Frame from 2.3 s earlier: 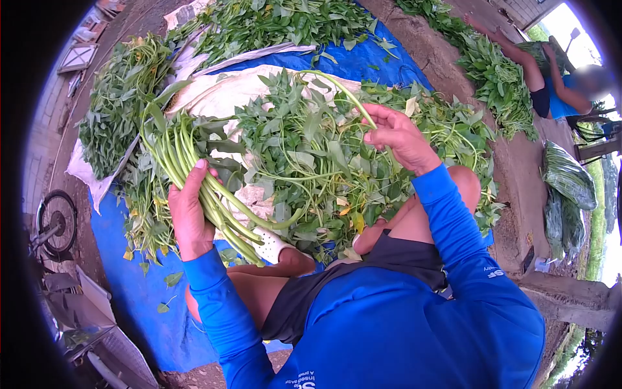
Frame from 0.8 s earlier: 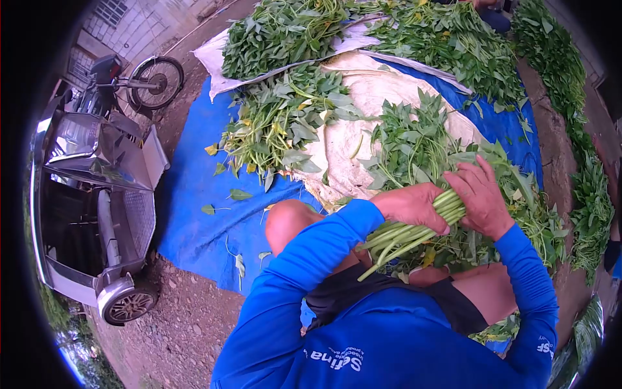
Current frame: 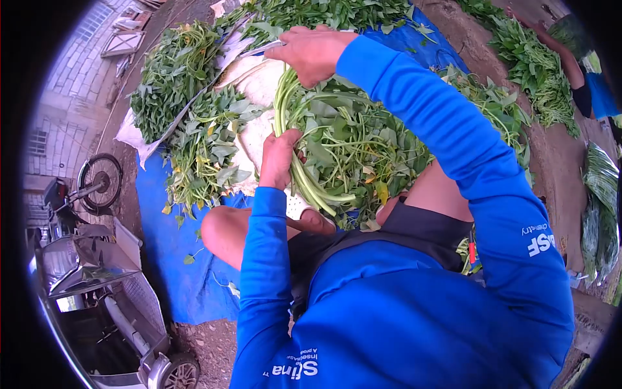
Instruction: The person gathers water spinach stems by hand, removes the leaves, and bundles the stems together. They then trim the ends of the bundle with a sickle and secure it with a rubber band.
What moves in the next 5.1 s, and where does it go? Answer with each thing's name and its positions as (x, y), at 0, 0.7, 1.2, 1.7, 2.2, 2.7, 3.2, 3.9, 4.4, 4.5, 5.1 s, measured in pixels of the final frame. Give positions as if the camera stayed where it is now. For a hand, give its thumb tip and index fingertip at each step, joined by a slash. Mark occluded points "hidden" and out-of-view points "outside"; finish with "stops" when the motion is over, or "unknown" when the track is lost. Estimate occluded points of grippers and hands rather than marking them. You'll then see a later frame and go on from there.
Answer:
bundle of water spinach stems: (284, 126) (274, 131) (229, 145) (241, 144) (290, 130) (303, 134) (308, 132) (319, 131) (320, 121) (319, 122) (319, 127)
water spinach stem: hidden hidden (324, 143) (340, 77) (353, 61) (312, 139) hidden hidden hidden hidden hidden
yellow leaf: hidden hidden hidden hidden (348, 59) (309, 137) (303, 184) hidden hidden hidden hidden
small yellow leaf: hidden hidden hidden hidden hidden hidden hidden (353, 104) (356, 109) (344, 115) hidden
left hand: (299, 132)/(297, 135) (283, 131)/(283, 142) (240, 139)/(245, 148) (252, 139)/(258, 146) (302, 125)/(304, 133) (313, 138)/(318, 142) (320, 135)/(322, 142) (332, 138)/(331, 140) (327, 136)/(339, 139) (324, 138)/(335, 141) (323, 133)/(327, 144)
right hand: (308, 67)/(279, 51) (313, 181)/(317, 182) (354, 144)/(352, 141) (363, 89)/(359, 91) (380, 83)/(374, 83) (332, 156)/(332, 155) (334, 174)/(331, 168) (328, 126)/(329, 129) (342, 129)/(340, 135) (340, 133)/(337, 140) (344, 160)/(346, 157)

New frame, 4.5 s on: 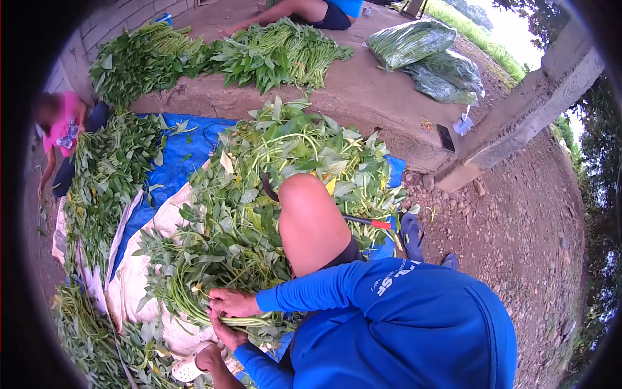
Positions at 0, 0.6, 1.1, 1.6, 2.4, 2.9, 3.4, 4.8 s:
bundle of water spinach stems: (192, 303) (197, 307) (197, 324) (200, 313) (189, 340) (177, 350) (185, 340) (203, 330)
water spinach stem: hidden hidden (189, 284) (197, 306) hidden hidden hidden hidden
water spinach stem: hidden hidden hidden hidden hidden (205, 294) (172, 266) hidden
left hand: (208, 309)/(215, 301) (203, 309)/(213, 310) (199, 315)/(206, 316) (206, 312)/(221, 306) (199, 332)/(204, 334) (186, 339)/(189, 342) (195, 328)/(201, 331) (209, 319)/(213, 320)
right hand: (209, 302)/(213, 306) (232, 315)/(231, 310) (222, 278)/(222, 274) (228, 304)/(227, 303) (217, 323)/(214, 321) (227, 288)/(225, 285) (190, 263)/(192, 261) (234, 314)/(239, 310)

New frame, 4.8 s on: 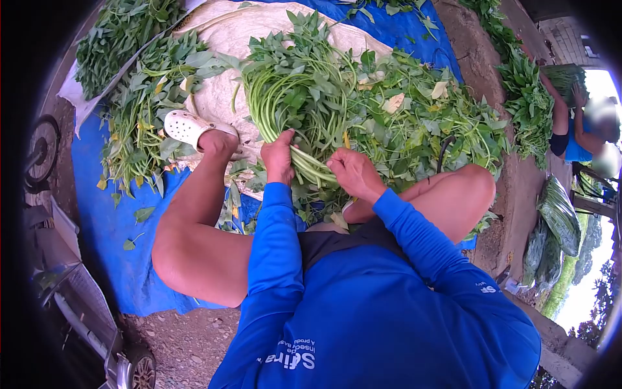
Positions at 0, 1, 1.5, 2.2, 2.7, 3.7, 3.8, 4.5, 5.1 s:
bundle of water spinach stems: (269, 126) (233, 96) (197, 112) (206, 116) (195, 126) (248, 117) (255, 122) (265, 126) (234, 121)
water spinach stem: hidden hidden hidden hidden (307, 113) (342, 27) (322, 49) hidden hidden
left hand: (291, 130)/(289, 135) (260, 103)/(260, 111) (228, 112)/(229, 121) (234, 115)/(233, 127) (227, 121)/(226, 132) (275, 124)/(274, 132) (281, 125)/(282, 134) (283, 136)/(282, 139) (258, 128)/(251, 127)
right hand: (330, 163)/(334, 166) (339, 101)/(351, 91) (354, 109)/(361, 111) (330, 131)/(334, 127) (310, 141)/(317, 133) (379, 78)/(375, 66) (351, 89)/(348, 81) (294, 164)/(294, 161) (321, 109)/(326, 107)

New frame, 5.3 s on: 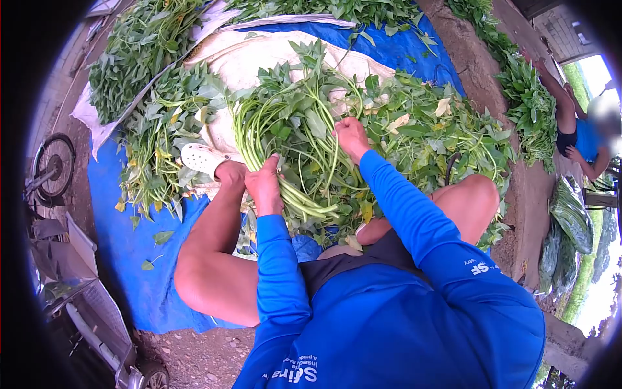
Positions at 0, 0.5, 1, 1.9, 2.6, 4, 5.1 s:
bundle of water spinach stems: (253, 151) (266, 149) (294, 163) (276, 154) (229, 155) (283, 152) (247, 152)
water spinach stem: (326, 112) (351, 84) (303, 162) hidden hidden hidden hidden
water spinach stem: hidden hidden hidden hidden (333, 127) (294, 144) hidden
left hand: (276, 156)/(269, 156) (290, 156)/(281, 155) (307, 166)/(313, 173) (298, 165)/(293, 168) (260, 164)/(255, 164) (294, 154)/(302, 156) (275, 154)/(266, 149)
right hand: (335, 123)/(337, 125) (370, 112)/(366, 107) (322, 184)/(323, 183) (364, 163)/(368, 149) (350, 148)/(353, 147) (310, 169)/(306, 161) (359, 122)/(355, 121)

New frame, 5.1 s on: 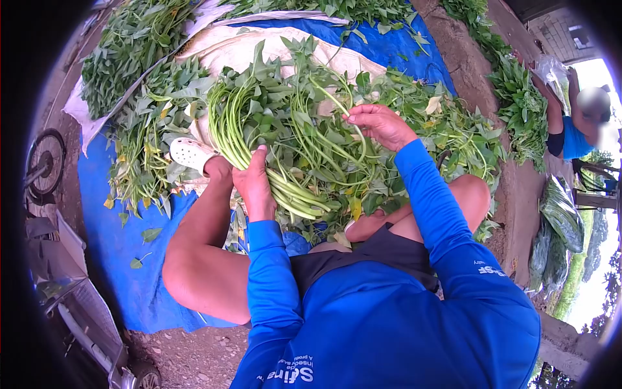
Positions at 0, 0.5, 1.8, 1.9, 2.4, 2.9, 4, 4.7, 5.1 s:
bundle of water spinach stems: (236, 146) (257, 148) (271, 139) (273, 140) (247, 143) (245, 140) (192, 149) (219, 144) (264, 128)
water spinach stem: (333, 100) (321, 87) hidden hidden hidden hidden hidden hidden hidden
water spinach stem: hidden hidden hidden hidden hidden hidden (306, 138) (332, 82) (278, 117)
left hand: (264, 148)/(255, 144) (282, 148)/(274, 147) (288, 148)/(293, 153) (290, 150)/(294, 154) (267, 147)/(273, 152) (267, 147)/(271, 152) (217, 145)/(223, 148) (241, 143)/(239, 143) (275, 141)/(288, 143)
right hand: (350, 117)/(346, 117) (347, 124)/(345, 118) (322, 193)/(309, 186) (327, 195)/(317, 187) (363, 239)/(359, 236) (339, 213)/(336, 193) (317, 163)/(316, 160) (347, 130)/(343, 118) (303, 150)/(302, 139)

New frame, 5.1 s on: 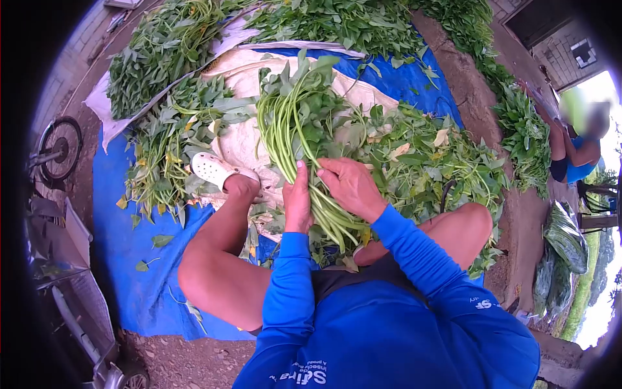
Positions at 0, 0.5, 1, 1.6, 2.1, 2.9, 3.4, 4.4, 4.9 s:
bundle of water spinach stems: (289, 151) (251, 164) (251, 158) (236, 156) (242, 160) (306, 172) (307, 185) (263, 165) (281, 167)
water spinach stem: hidden hidden hidden (334, 166) (366, 123) (319, 176) hidden hidden hidden
water spinach stem: hidden hidden hidden hidden hidden hidden hidden (344, 140) (389, 121)
left hand: (298, 163)/(309, 166) (273, 164)/(276, 165) (275, 162)/(279, 163) (263, 162)/(263, 158) (265, 165)/(266, 161) (315, 180)/(328, 184) (327, 200)/(322, 199) (294, 180)/(288, 176) (306, 188)/(300, 184)
right hand: (324, 172)/(323, 163) (352, 160)/(345, 151) (339, 213)/(338, 210) (350, 189)/(353, 185) (396, 141)/(387, 135) (340, 194)/(338, 190) (340, 182)/(347, 178) (358, 163)/(359, 159) (395, 146)/(395, 140)

